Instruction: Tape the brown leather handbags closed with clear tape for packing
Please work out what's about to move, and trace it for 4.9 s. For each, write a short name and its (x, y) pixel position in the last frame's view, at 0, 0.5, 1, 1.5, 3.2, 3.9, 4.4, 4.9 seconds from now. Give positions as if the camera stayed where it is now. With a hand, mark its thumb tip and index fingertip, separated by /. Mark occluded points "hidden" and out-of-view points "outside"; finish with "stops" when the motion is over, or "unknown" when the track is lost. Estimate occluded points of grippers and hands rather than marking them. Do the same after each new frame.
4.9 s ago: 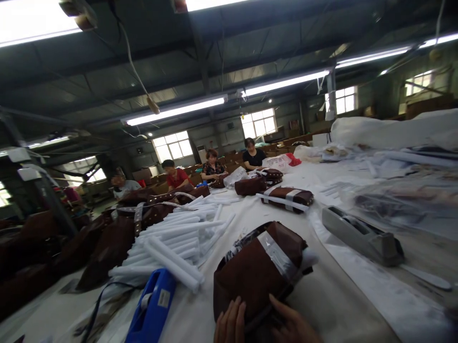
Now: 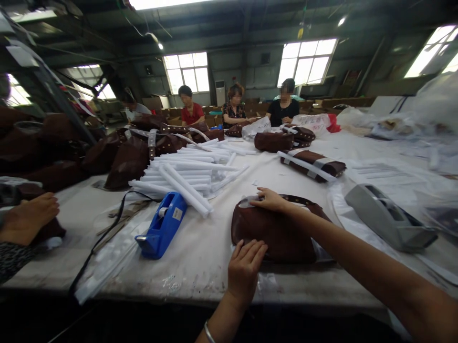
brown leather handbag: (281, 231) (282, 232) (286, 230) (288, 232) (293, 234) (293, 235) (293, 232) (289, 230)
translucent plastic strip: (248, 202) (262, 209) (269, 216) (274, 218) (264, 237) (265, 237) (264, 233) (261, 230)
left hand: (256, 254)/(268, 247) (256, 254)/(268, 246) (252, 257)/(265, 248) (257, 262)/(268, 253) (258, 267)/(269, 253) (266, 266)/(271, 257) (263, 262)/(267, 259) (261, 265)/(269, 254)
right hand: (249, 201)/(255, 202) (265, 217)/(261, 214) (276, 218)/(265, 213) (281, 222)/(272, 218) (290, 313)/(276, 308) (299, 316)/(282, 312) (279, 249)/(267, 249) (264, 236)/(265, 235)

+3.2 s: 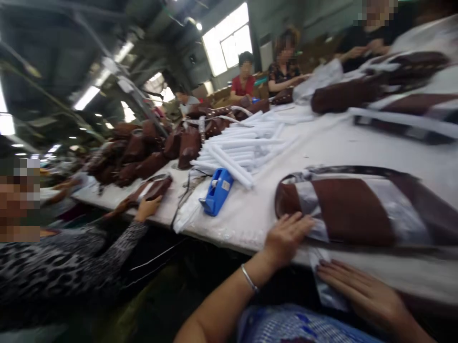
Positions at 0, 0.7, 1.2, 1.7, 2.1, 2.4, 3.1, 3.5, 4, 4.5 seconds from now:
brown leather handbag: (354, 210) (353, 210) (352, 206) (346, 205) (347, 207) (334, 206) (338, 206) (337, 207) (339, 207) (330, 204)
piece of clear tape: hidden hidden hidden hidden hidden hidden hidden outside outside (339, 225)
left hand: (302, 236)/(316, 225) (311, 237)/(317, 228) (308, 232)/(313, 230) (305, 234)/(315, 226) (304, 236)/(318, 217) (308, 233)/(318, 214) (307, 232)/(320, 219) (306, 233)/(320, 220) (308, 232)/(313, 215) (308, 236)/(311, 216)
right hand: (337, 283)/(319, 272) (346, 286)/(324, 276) (327, 221)/(311, 219) (311, 209)/(312, 208) (308, 199)/(315, 185) (366, 194)/(362, 184) unknown

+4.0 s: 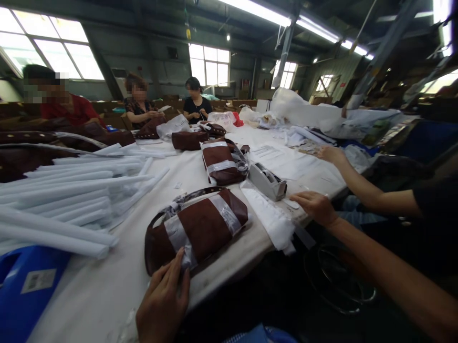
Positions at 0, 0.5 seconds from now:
piece of clear tape: (289, 198) (197, 250)
right hand: (298, 201)/(289, 199) (201, 246)/(204, 243)

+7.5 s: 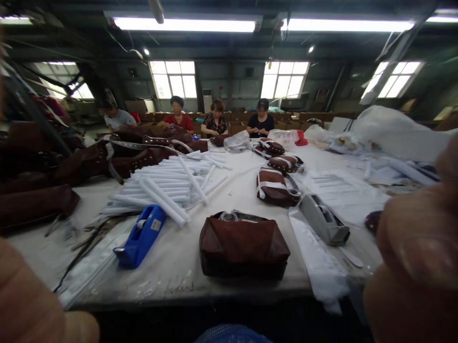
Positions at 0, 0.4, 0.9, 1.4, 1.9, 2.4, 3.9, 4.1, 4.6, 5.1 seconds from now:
brown leather handbag: (243, 247) (243, 247) (243, 247) (244, 240) (241, 240) (242, 235) (241, 237) (242, 238) (241, 237) (239, 232)

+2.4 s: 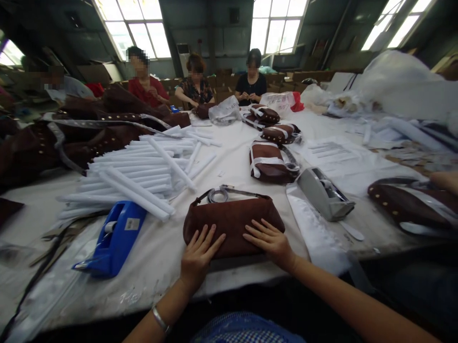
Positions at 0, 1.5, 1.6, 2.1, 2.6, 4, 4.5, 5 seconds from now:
left hand: (205, 250)/(224, 237) (221, 257)/(236, 243) (224, 257)/(230, 235) (218, 243)/(206, 220) (214, 245)/(201, 223) unknown
right hand: (260, 240)/(246, 238) (239, 233)/(239, 212) (240, 233)/(239, 213) (223, 231)/(226, 205) (210, 235)/(202, 217) (276, 229)/(273, 216) (269, 217)/(261, 210) (211, 243)/(195, 223)

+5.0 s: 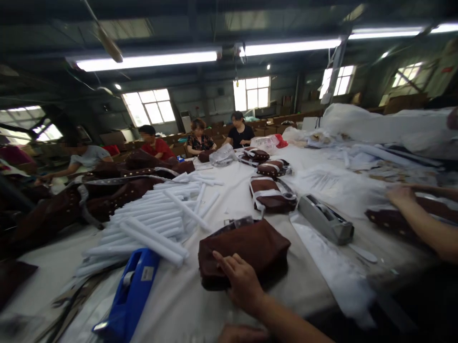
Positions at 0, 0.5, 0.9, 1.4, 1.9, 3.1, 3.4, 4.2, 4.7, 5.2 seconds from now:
brown leather handbag: (243, 253) (242, 258) (237, 266) (235, 264) (236, 259) (235, 261) (239, 260) (238, 264) (236, 259) (235, 260)
white foam tube: (188, 211) (188, 211) (188, 211) (188, 211) (188, 211) (188, 211) (188, 211) (202, 218) (259, 294) (259, 284)
left hand: (248, 318)/(254, 310) (235, 294)/(232, 267) (215, 301)/(222, 278) (237, 286)/(237, 263) (246, 288)/(240, 260) (224, 290)/(242, 270) (232, 294)/(243, 272) (235, 288)/(243, 267) (241, 293)/(243, 265) (226, 290)/(246, 274)
right hand: (228, 281)/(212, 258) (270, 262)/(252, 249) (276, 279)/(258, 273) (256, 257)/(251, 232) (248, 272)/(242, 248) (273, 269)/(270, 249) (231, 256)/(222, 245) (235, 227)/(231, 219) (293, 288)/(283, 280) (279, 281)/(273, 270)

